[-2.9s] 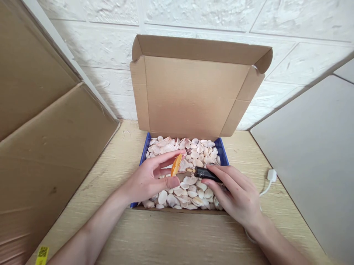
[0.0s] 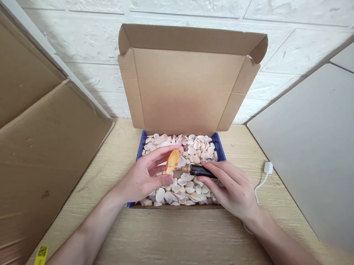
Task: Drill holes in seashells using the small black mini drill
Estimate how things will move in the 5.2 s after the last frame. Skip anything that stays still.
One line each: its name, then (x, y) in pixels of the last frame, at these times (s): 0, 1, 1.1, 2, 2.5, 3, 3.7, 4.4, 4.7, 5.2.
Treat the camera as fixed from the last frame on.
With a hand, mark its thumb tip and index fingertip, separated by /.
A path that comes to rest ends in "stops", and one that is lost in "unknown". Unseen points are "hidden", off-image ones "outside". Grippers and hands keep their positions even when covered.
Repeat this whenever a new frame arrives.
small black mini drill: (205, 172) (204, 172) (204, 172) (202, 176) (199, 176) (202, 173) stops
orange scallop shell: (173, 161) (173, 161) (172, 161) (177, 175) (174, 173) (174, 164) stops
left hand: (175, 179)/(180, 148) (177, 179)/(181, 149) (177, 179)/(181, 149) (184, 198)/(190, 162) (184, 190)/(189, 160) (175, 173)/(183, 152) (177, 170)/(182, 151) stops
right hand: (201, 177)/(201, 165) (201, 178)/(200, 166) (201, 178)/(200, 166) (199, 182)/(198, 170) (197, 183)/(193, 168) (199, 178)/(197, 165) stops

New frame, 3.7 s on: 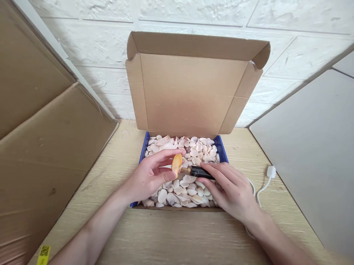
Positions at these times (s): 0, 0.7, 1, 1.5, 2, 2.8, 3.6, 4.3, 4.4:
orange scallop shell: (177, 164) (177, 164) (177, 164) (177, 164) (177, 164) (176, 162) (176, 162) (167, 149) (161, 143)
left hand: (180, 172)/(185, 152) (179, 172)/(183, 149) (181, 172)/(183, 150) (181, 172)/(182, 151) (181, 173)/(183, 151) (180, 171)/(183, 149) (179, 170)/(182, 150) (168, 156)/(168, 137) (165, 153)/(163, 133)
right hand: (202, 179)/(200, 165) (202, 179)/(199, 165) (202, 179)/(200, 166) (202, 179)/(200, 166) (202, 179)/(200, 166) (203, 177)/(202, 164) (204, 177)/(201, 165) (207, 174)/(205, 162) (207, 173)/(205, 162)

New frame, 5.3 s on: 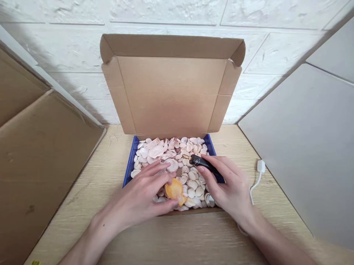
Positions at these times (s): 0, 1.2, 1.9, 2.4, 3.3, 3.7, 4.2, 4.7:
small black mini drill: (205, 165) (204, 163) (204, 160) (203, 160) (204, 162) (202, 167) (199, 165) (189, 162)
small pink and white patterned shell: hidden hidden (164, 163) (160, 161) (155, 158) (150, 155) stops
left hand: (174, 199)/(178, 178) (165, 175)/(169, 167) (160, 168)/(161, 176) (159, 168)/(161, 169) (151, 159)/(157, 157) (151, 157)/(152, 153) (153, 157)/(155, 150) (149, 160)/(149, 151)
right hand: (202, 167)/(199, 157) (201, 164)/(199, 155) (200, 162)/(199, 154) (200, 162)/(199, 154) (201, 165)/(200, 154) (199, 170)/(200, 159) (195, 171)/(196, 158) (185, 167)/(183, 155)

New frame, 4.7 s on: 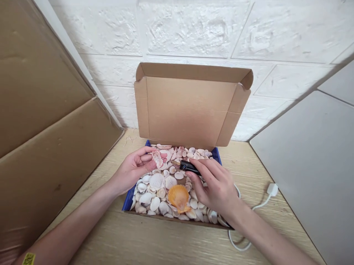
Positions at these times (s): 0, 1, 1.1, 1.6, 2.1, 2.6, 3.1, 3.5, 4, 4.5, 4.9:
small pink and white patterned shell: (158, 159) (161, 167) (161, 167) (162, 168) (164, 171) (164, 172) (164, 173) (164, 177) (167, 179) stops
left hand: (158, 161)/(159, 154) (165, 175)/(156, 164) (165, 175)/(156, 164) (166, 172)/(161, 166) (165, 174)/(164, 170) (165, 174)/(166, 171) (163, 173)/(164, 170) (159, 175)/(163, 174) (156, 181)/(168, 185) (160, 181)/(166, 179) (162, 181)/(168, 177)

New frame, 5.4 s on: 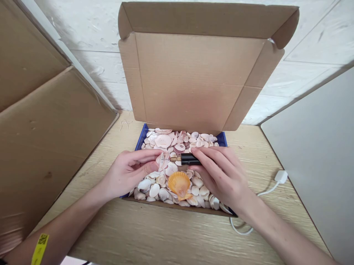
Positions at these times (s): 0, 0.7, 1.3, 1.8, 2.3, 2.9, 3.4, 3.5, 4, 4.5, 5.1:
left hand: (160, 163)/(165, 154) (160, 163)/(161, 152) (162, 168)/(156, 155) (162, 167)/(157, 156) (159, 163)/(160, 153) (160, 162)/(160, 154) (158, 161)/(161, 153) (158, 162)/(160, 154) (159, 162)/(158, 155) (158, 160)/(159, 152) (162, 161)/(164, 154)

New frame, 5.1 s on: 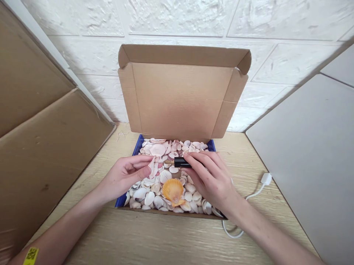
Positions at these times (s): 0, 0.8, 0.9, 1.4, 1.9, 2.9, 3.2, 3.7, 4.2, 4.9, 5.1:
small black mini drill: (188, 163) (188, 162) (188, 162) (188, 162) (189, 164) (188, 165) (188, 167) (187, 167) (184, 170) (179, 178) (178, 174)
small pink and white patterned shell: (153, 166) (153, 166) (153, 166) (154, 166) (155, 170) (155, 172) (155, 174) (155, 176) (156, 177) (157, 179) (156, 173)
left hand: (156, 168)/(157, 162) (155, 165)/(157, 160) (155, 165)/(157, 160) (155, 166)/(157, 160) (157, 174)/(162, 164) (159, 179)/(158, 166) (160, 180)/(157, 166) (160, 184)/(156, 172) (160, 183)/(157, 172) (162, 188)/(158, 175) (161, 177)/(159, 166)
right hand: (187, 167)/(184, 157) (187, 168)/(183, 157) (187, 168)/(184, 158) (187, 168)/(185, 157) (190, 167)/(185, 158) (183, 171)/(183, 158) (183, 172)/(182, 158) (188, 170)/(183, 161) (179, 176)/(180, 161) (174, 186)/(175, 167) (176, 182)/(175, 165)

